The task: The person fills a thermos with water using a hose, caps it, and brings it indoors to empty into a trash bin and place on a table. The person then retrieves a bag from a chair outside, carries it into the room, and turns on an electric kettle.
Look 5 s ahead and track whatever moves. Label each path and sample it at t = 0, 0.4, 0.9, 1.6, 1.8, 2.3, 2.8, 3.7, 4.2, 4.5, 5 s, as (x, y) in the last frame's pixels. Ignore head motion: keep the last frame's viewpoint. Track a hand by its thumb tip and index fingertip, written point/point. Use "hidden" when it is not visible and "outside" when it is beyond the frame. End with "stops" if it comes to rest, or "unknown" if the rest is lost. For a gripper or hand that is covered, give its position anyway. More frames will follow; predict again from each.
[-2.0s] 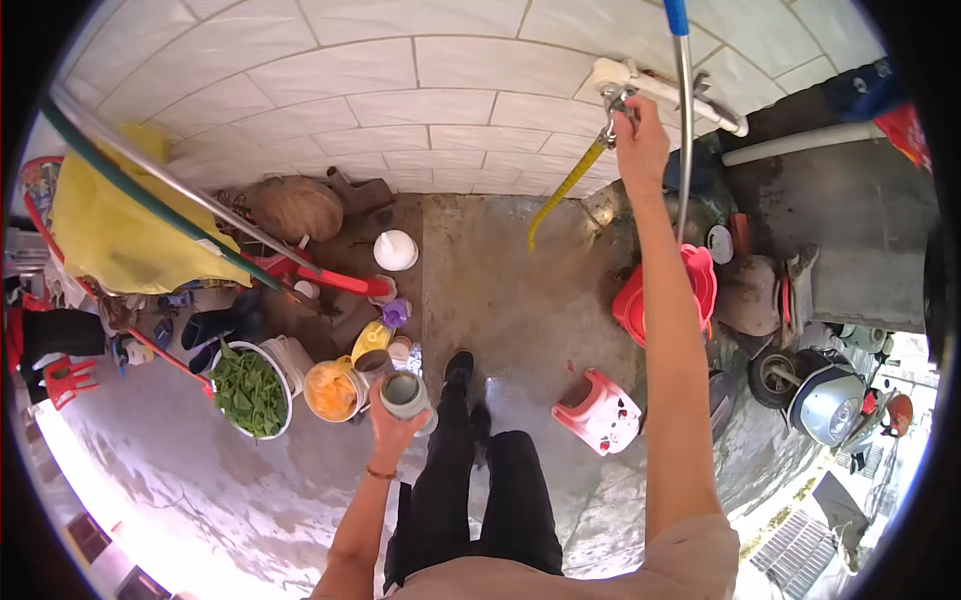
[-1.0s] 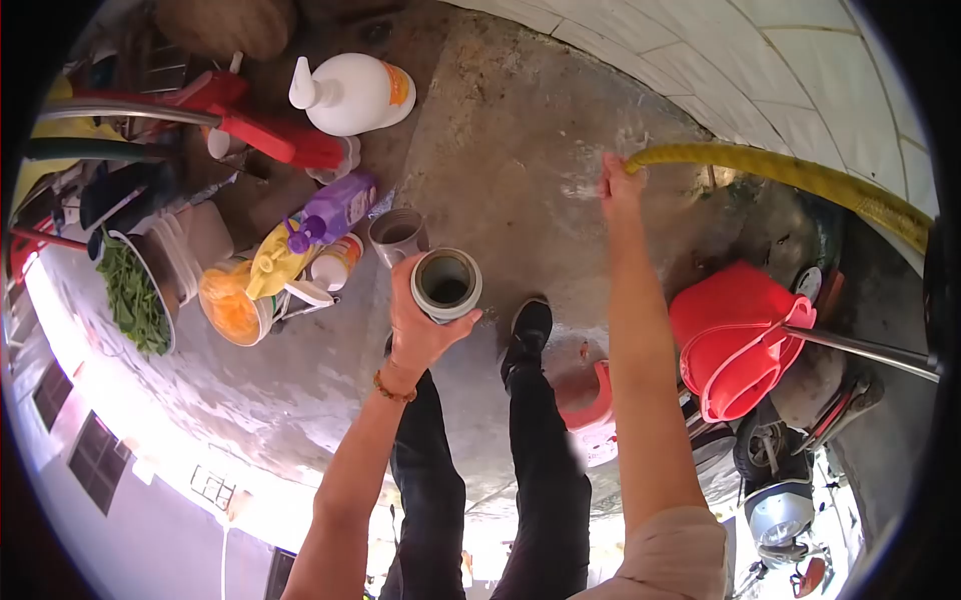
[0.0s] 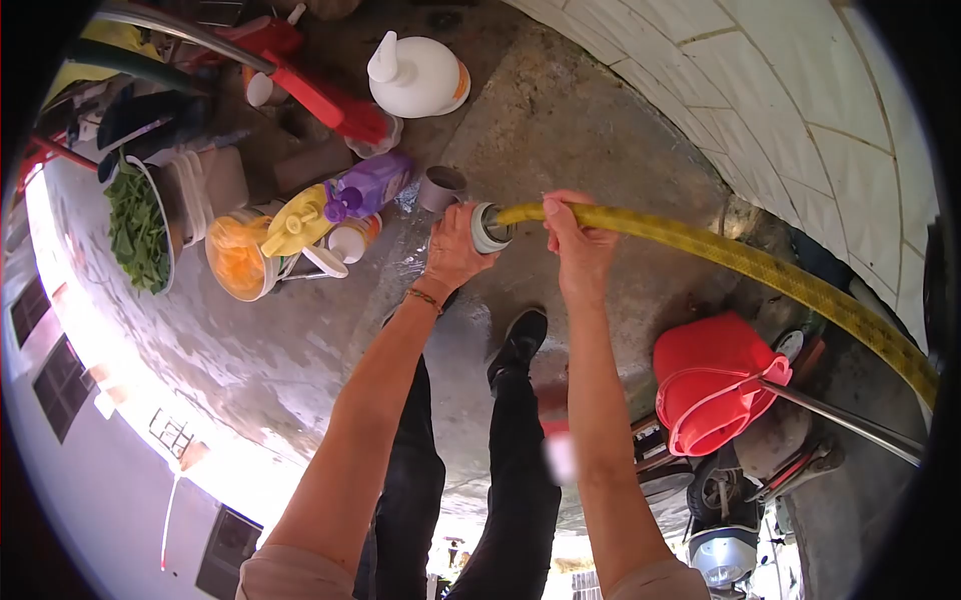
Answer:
light blue thermos: (486, 229) (487, 229) (391, 400) outside hidden hidden hidden hidden hidden hidden hidden
gray thermos lid: (441, 189) (438, 187) (313, 323) hidden hidden hidden hidden hidden hidden hidden hidden
yellow hose: (743, 258) (763, 260) (858, 303) stops
left hand: (492, 248)/(480, 207) (497, 251)/(478, 204) (428, 430)/(372, 368) unknown

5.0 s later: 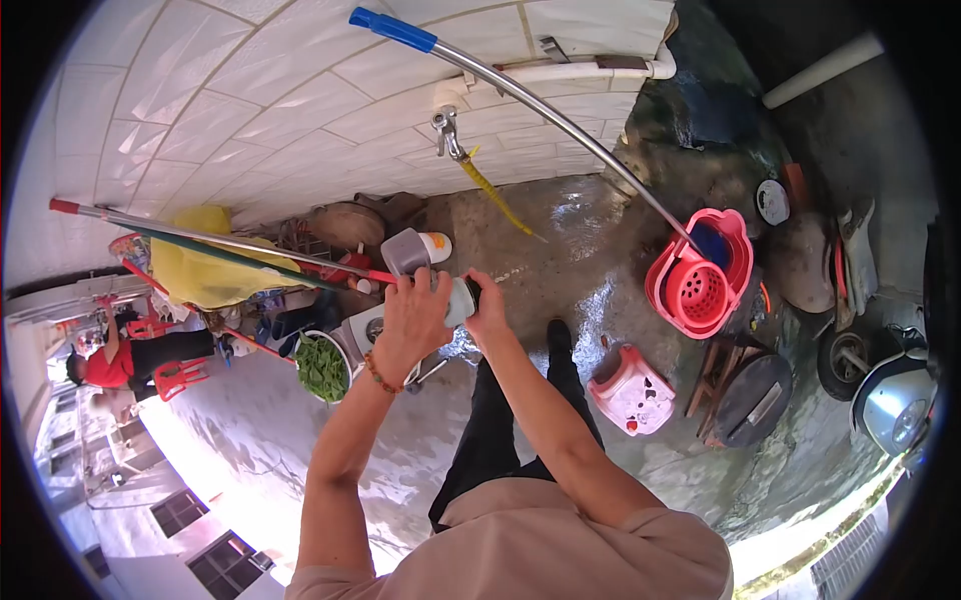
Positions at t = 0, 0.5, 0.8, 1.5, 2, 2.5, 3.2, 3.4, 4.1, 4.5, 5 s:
light blue thermos: (416, 316) (419, 372) (389, 428) (331, 564) (305, 572) (288, 582) (243, 547) (234, 537) (192, 510) (175, 489) (159, 464)
gray thermos lid: (405, 253) (377, 345) (346, 406) (316, 562) (301, 575) (288, 586) (242, 554) (234, 542) (188, 506) (174, 480) (155, 451)
clump of wet tea leaves: (475, 289) (500, 298) hidden hidden hidden hidden hidden hidden hidden hidden hidden
left hand: (442, 326)/(444, 278) (440, 386)/(403, 352) (410, 436)/(367, 416) (341, 564)/(319, 563) (310, 569)/(298, 572) (289, 578)/(284, 583) (245, 545)/(239, 549) (237, 535)/(232, 539) (192, 512)/(190, 506) (175, 492)/(174, 486) (159, 465)/(158, 462)
right hand: (474, 270)/(469, 276) (501, 275)/(496, 281) (367, 425)/(366, 425) (286, 563)/(289, 564) (291, 563)/(289, 562) (284, 531)/(285, 528) (237, 542)/(239, 540) (228, 540)/(231, 540) (188, 499)/(193, 497) (171, 478)/(174, 479) (157, 454)/(155, 449)

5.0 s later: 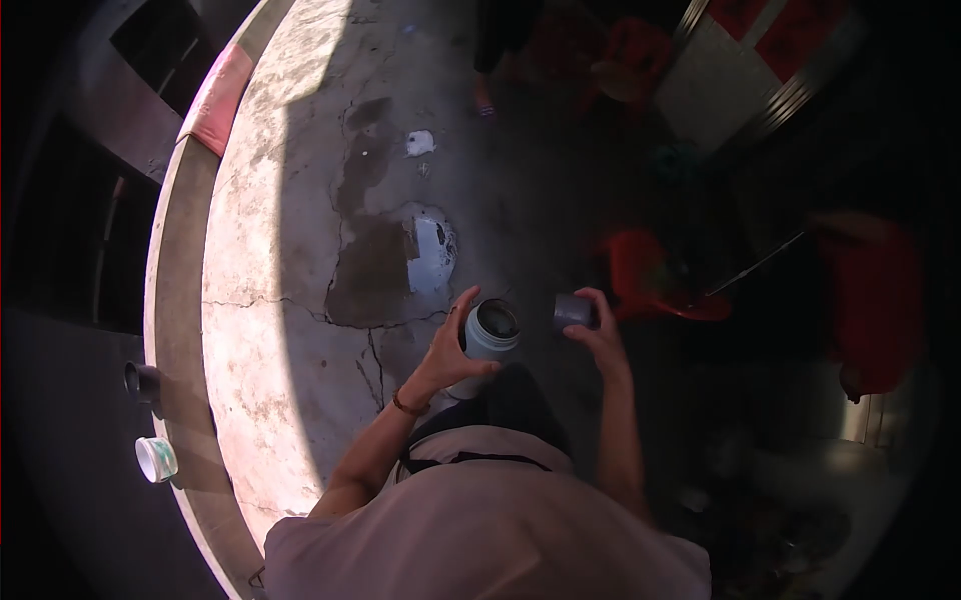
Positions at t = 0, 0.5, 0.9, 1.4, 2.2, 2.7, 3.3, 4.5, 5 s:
light blue thermos: (486, 339) (454, 105) (391, 31) outside outside outside outside outside outside
gray thermos lid: (574, 312) (466, 76) (397, 13) outside outside outside outside outside outside
left hand: (497, 366)/(476, 293) (461, 115)/(456, 90) (397, 33)/(390, 25) outside outside outside outside outside outside
right hand: (564, 335)/(574, 295) (480, 89)/(454, 66) (401, 16)/(391, 10) outside outside outside outside outside outside

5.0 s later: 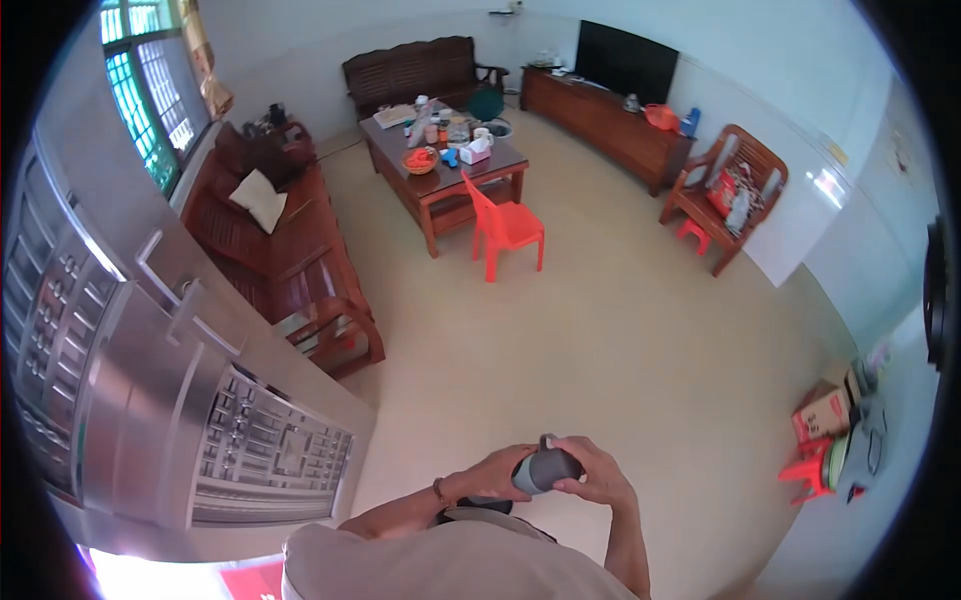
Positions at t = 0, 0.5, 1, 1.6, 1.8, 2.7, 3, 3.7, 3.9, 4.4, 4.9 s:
light blue thermos: (522, 477) (617, 265) (624, 175) (588, 110) (581, 104) (509, 86) (477, 91) (463, 104) stops
gray thermos lid: (554, 466) (639, 231) (634, 146) (593, 93) (585, 87) (515, 64) (509, 75) (492, 77) (486, 79) (465, 102) (456, 111)
left hand: (528, 498)/(546, 452) (626, 262)/(628, 243) (630, 170)/(628, 158) (592, 105)/(588, 99) (584, 99)/(580, 93) (515, 80)/(504, 80) (483, 86)/(472, 85) (468, 98)/(459, 98) (469, 99)/(458, 100) (539, 125)/(535, 132) (552, 109)/(556, 114)
right hand: (555, 487)/(557, 443) (643, 242)/(635, 219) (634, 145)/(629, 142) (594, 93)/(590, 91) (586, 88)/(581, 85) (520, 61)/(512, 64) (513, 70)/(507, 75) (496, 73)/(487, 79) (491, 76)/(481, 81) (468, 102)/(460, 101) (461, 113)/(451, 107)

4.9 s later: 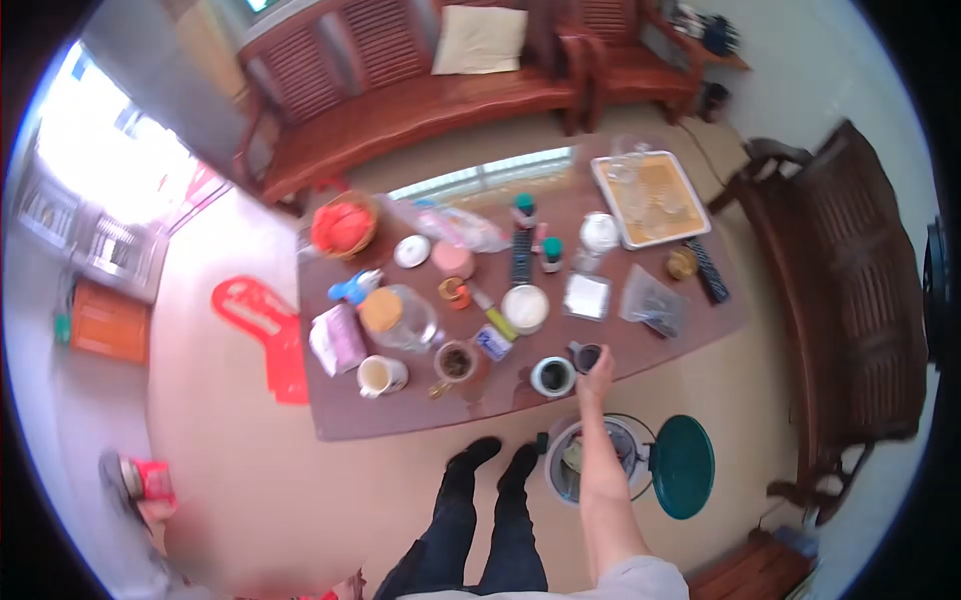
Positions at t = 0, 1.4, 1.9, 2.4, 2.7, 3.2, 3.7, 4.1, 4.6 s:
left hand: (362, 572)/(356, 568) (142, 485)/(142, 471) unknown
right hand: (579, 372)/(607, 345) (168, 444)/(171, 438) unknown

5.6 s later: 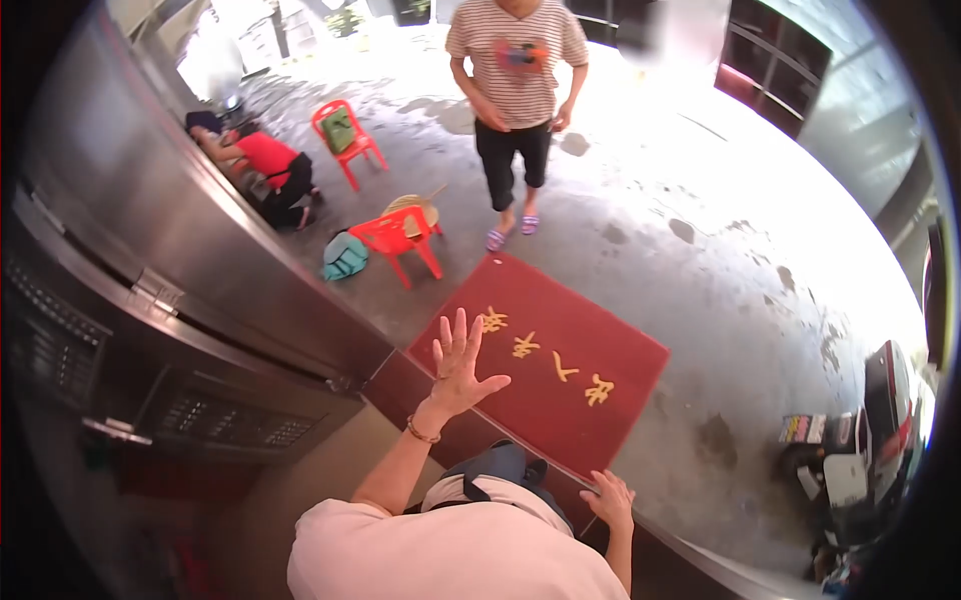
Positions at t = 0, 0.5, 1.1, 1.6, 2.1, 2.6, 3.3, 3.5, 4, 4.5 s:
left hand: (510, 379)/(483, 320) (474, 341)/(459, 318) (374, 277)/(341, 231) (383, 280)/(360, 253) (389, 196)/(365, 186) (412, 104)/(401, 90) (437, 126)/(431, 142) (437, 123)/(437, 140) (411, 103)/(410, 107) (387, 107)/(388, 112)
right hand: (586, 492)/(598, 471) (600, 455)/(605, 448) (445, 347)/(451, 314) (417, 230)/(408, 209) (413, 156)/(411, 134) (463, 72)/(473, 61) (499, 142)/(506, 149) (487, 118)/(492, 128) (441, 87)/(440, 91) (417, 87)/(418, 94)

